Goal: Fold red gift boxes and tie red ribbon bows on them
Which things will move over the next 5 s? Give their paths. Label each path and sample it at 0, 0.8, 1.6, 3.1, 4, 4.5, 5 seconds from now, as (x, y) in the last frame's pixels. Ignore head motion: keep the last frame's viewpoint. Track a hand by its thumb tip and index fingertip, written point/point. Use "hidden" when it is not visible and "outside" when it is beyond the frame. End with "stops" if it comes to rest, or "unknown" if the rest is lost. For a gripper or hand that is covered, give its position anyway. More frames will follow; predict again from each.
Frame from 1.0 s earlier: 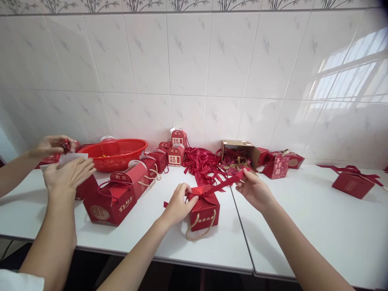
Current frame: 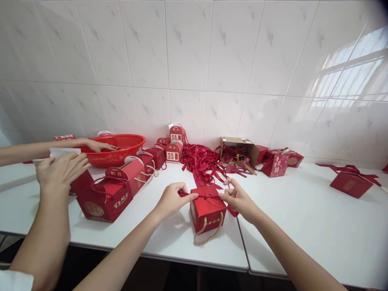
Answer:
red cube gift box with gold rope handle: (208, 210) (213, 242) (208, 232) (208, 223) (286, 178) (311, 163) (311, 163)
red satin bow ribbon: (206, 196) (208, 214) (209, 207) (209, 203) (288, 168) (314, 156) (314, 156)
gift box with cartoon wedding couple: (76, 172) (76, 172) (76, 172) (76, 172) (76, 172) (76, 172) (167, 164)
left hand: (197, 194)/(184, 199) (208, 201)/(204, 223) (203, 214)/(211, 213) (196, 199)/(191, 209) (191, 190)/(187, 180) (189, 179)/(191, 169) (163, 162)/(149, 154)
right hand: (220, 193)/(225, 189) (205, 209)/(214, 218) (209, 212)/(208, 217) (229, 209)/(232, 213) unknown

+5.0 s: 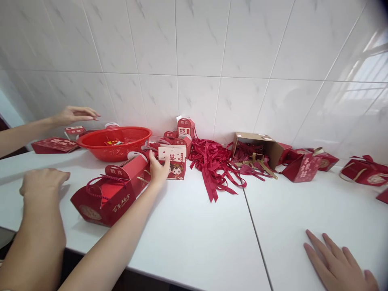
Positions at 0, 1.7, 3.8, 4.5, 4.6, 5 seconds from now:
gift box with cartoon wedding couple: (173, 162) (197, 186) (259, 198) (260, 199) (260, 199) hidden
short dark red strap with gold fastener: hidden (239, 157) (281, 164) (259, 168) (259, 167) (321, 135)
left hand: (169, 158)/(153, 148) (197, 170)/(203, 178) (250, 183)/(253, 185) (260, 182)/(259, 192) (263, 179)/(261, 190) (236, 134)/(232, 146)
right hand: (308, 248)/(308, 234) (237, 154)/(240, 152) (284, 162)/(289, 163) (266, 165)/(257, 173) (263, 163)/(256, 170) (323, 136)/(333, 129)

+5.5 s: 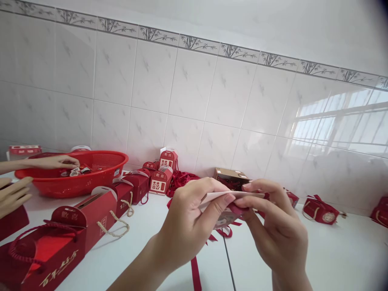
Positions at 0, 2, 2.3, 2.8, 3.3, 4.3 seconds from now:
gift box with cartoon wedding couple: (224, 207) (244, 216) (236, 206) (232, 200) (231, 207) (225, 209)
short dark red strap with gold fastener: (238, 209) hidden (301, 242) (277, 191) (287, 227) (277, 235)
left hand: (233, 196)/(239, 204) (254, 231)/(252, 233) (244, 216)/(244, 217) (235, 206)/(231, 206) (242, 223)/(237, 228) (246, 231)/(238, 228)

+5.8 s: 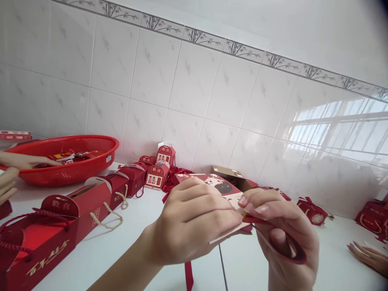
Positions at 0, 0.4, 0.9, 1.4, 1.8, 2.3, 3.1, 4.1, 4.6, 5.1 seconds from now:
gift box with cartoon wedding couple: (221, 200) (226, 205) (228, 207) (228, 210) (226, 208) (223, 206) (250, 177) (302, 226) stops
short dark red strap with gold fastener: (288, 249) (300, 268) (297, 259) (280, 232) (277, 219) (258, 199) (274, 169) (323, 239) stops
small red gift box with white label and arched flaps: (156, 176) (156, 176) (156, 176) (156, 176) (156, 176) (156, 176) hidden (158, 176) (157, 178) (168, 188)
long red satin ribbon: (189, 275) (189, 275) (189, 275) (189, 275) (189, 275) (189, 275) (189, 275) (189, 275) (189, 275) (192, 252)
left hand: (244, 224)/(241, 224) (242, 229)/(247, 233) (256, 236)/(250, 229) (256, 227)/(259, 217) (250, 216)/(246, 211) (235, 199)/(233, 203) (197, 159)/(186, 148) (165, 183)/(150, 177) (164, 182)/(148, 181) (166, 193)/(165, 190)
right hand: (275, 233)/(262, 219) (273, 240)/(274, 237) (264, 254)/(279, 233) (261, 247)/(267, 220) (253, 239)/(257, 212) (244, 205)/(243, 194) (258, 177)/(264, 180) unknown

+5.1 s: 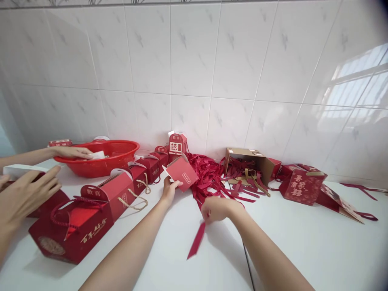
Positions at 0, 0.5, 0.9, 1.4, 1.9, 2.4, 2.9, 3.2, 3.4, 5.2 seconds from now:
small red gift box with white label and arched flaps: (181, 172) (220, 207) (224, 207) (212, 198) (210, 199) (211, 199) (211, 197) (212, 197) (211, 197) (210, 202)
long red satin ribbon: (201, 230) (343, 240) hidden (264, 253) (250, 260) (254, 259) (255, 259) (255, 257) (254, 255) hidden
left hand: (179, 177)/(178, 174) (203, 204)/(208, 189) (229, 220)/(234, 196) (215, 203)/(220, 193) (215, 200)/(221, 195) (216, 200)/(220, 194) (216, 200)/(220, 195) (217, 201)/(220, 194) (218, 204)/(222, 197) (221, 206)/(223, 201)
right hand: (206, 219)/(209, 218) (332, 150)/(341, 143) (276, 165)/(274, 174) (252, 192)/(243, 198) (238, 203)/(241, 213) (236, 190)/(239, 201) (234, 188)/(233, 195) (228, 191)/(229, 192) (225, 195)/(224, 187) unknown

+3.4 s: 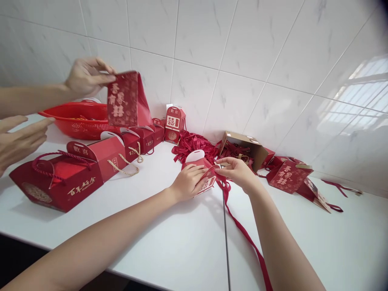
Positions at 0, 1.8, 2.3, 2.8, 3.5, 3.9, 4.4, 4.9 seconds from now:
small red gift box with white label and arched flaps: (200, 172) (199, 175) (209, 181) (215, 185) (217, 190) (216, 190) (215, 186) (216, 186)
long red satin ribbon: (234, 218) hidden (259, 227) (236, 204) (235, 207) (231, 206) (229, 202) (230, 202)
left hand: (206, 179)/(211, 174) (208, 180)/(212, 177) (216, 193)/(222, 187) (223, 203)/(229, 196) (225, 210)/(233, 201) (225, 206)/(233, 198) stops

